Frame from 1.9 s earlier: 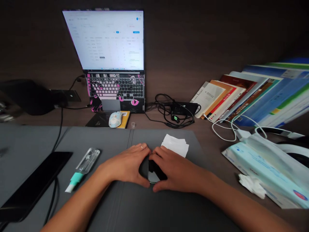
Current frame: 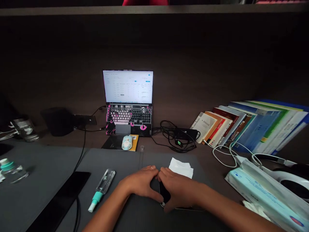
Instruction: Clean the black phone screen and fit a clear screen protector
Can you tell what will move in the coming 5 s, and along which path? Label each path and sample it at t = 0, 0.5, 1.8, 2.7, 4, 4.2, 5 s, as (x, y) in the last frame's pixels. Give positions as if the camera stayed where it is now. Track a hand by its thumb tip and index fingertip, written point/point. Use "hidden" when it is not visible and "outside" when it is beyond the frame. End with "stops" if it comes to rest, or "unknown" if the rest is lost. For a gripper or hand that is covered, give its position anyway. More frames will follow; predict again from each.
left hand: (160, 204)/(160, 181) (157, 191)/(159, 183) (157, 187)/(159, 180) (157, 189)/(159, 180) (157, 189)/(157, 182) stops

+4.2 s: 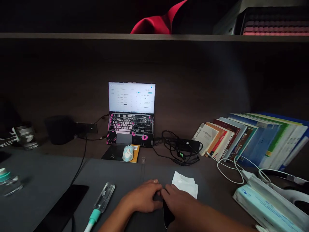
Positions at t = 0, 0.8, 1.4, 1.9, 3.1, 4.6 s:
white cleaning tissue: (185, 184) (185, 184) (185, 184) (185, 184) (181, 186) (167, 216)
black smartphone: (170, 216) (169, 218) (169, 215) (169, 211) (191, 209) (191, 209)
left hand: (159, 207)/(159, 200) (161, 206)/(163, 198) (161, 207)/(163, 198) (160, 206)/(162, 197) (157, 186)/(152, 171) (167, 184)/(170, 188)
right hand: outside/(159, 195) outside/(158, 192) outside/(157, 195) (173, 225)/(162, 196) (183, 189)/(178, 190) outside/(167, 223)

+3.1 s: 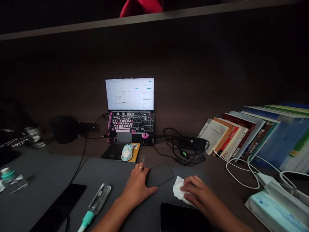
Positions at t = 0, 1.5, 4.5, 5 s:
white cleaning tissue: (182, 189) (163, 222) (170, 208) (167, 216)
left hand: (156, 187)/(151, 171) (164, 187)/(169, 192) (167, 194)/(168, 174) (161, 187)/(162, 169)
right hand: (184, 193)/(179, 193) outside/(164, 231) (176, 205)/(166, 192) (161, 218)/(151, 208)

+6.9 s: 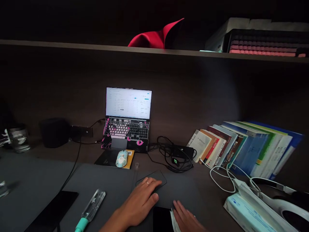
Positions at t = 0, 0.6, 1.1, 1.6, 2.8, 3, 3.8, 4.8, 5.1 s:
white cleaning tissue: hidden (147, 223) hidden hidden (178, 179) (171, 187) (176, 187) stops
clear screen protector: (153, 180) (153, 180) (153, 180) (153, 181) (156, 177) (159, 175) (167, 200) (170, 220) (171, 222)
left hand: (159, 196)/(163, 184) (159, 193)/(163, 184) (157, 189)/(158, 182) (153, 194)/(151, 177) (151, 182)/(149, 177) (151, 178)/(153, 176) (169, 229)/(154, 171) outside/(157, 209) outside/(158, 211)

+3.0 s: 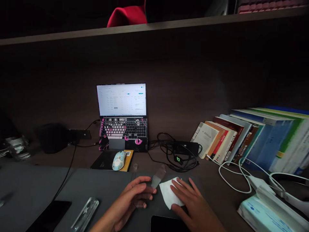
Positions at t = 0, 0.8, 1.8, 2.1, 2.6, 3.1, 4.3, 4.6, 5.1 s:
clear screen protector: (155, 180) (165, 211) outside outside outside outside outside outside outside
left hand: (145, 184)/(150, 179) outside/(150, 174) outside/(156, 218) outside/(157, 220) outside/(157, 222) outside/(159, 220) outside/(159, 222) stops
right hand: (175, 200)/(170, 182) outside/(167, 196) outside/(173, 226) outside/(174, 227) outside/(175, 226) outside/(175, 228) outside/(175, 228) outside/(174, 227) outside/(173, 227)

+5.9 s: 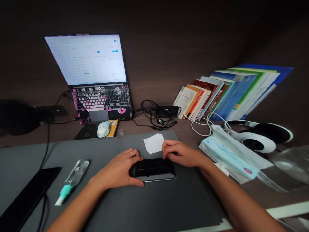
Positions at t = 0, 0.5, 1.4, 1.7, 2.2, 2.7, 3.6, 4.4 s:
right hand: (168, 156)/(163, 162) (161, 165)/(156, 160) (161, 167)/(155, 159) (161, 168)/(155, 160) (160, 167)/(155, 160) (160, 167)/(156, 160) (156, 173)/(148, 171) (157, 169)/(155, 175)

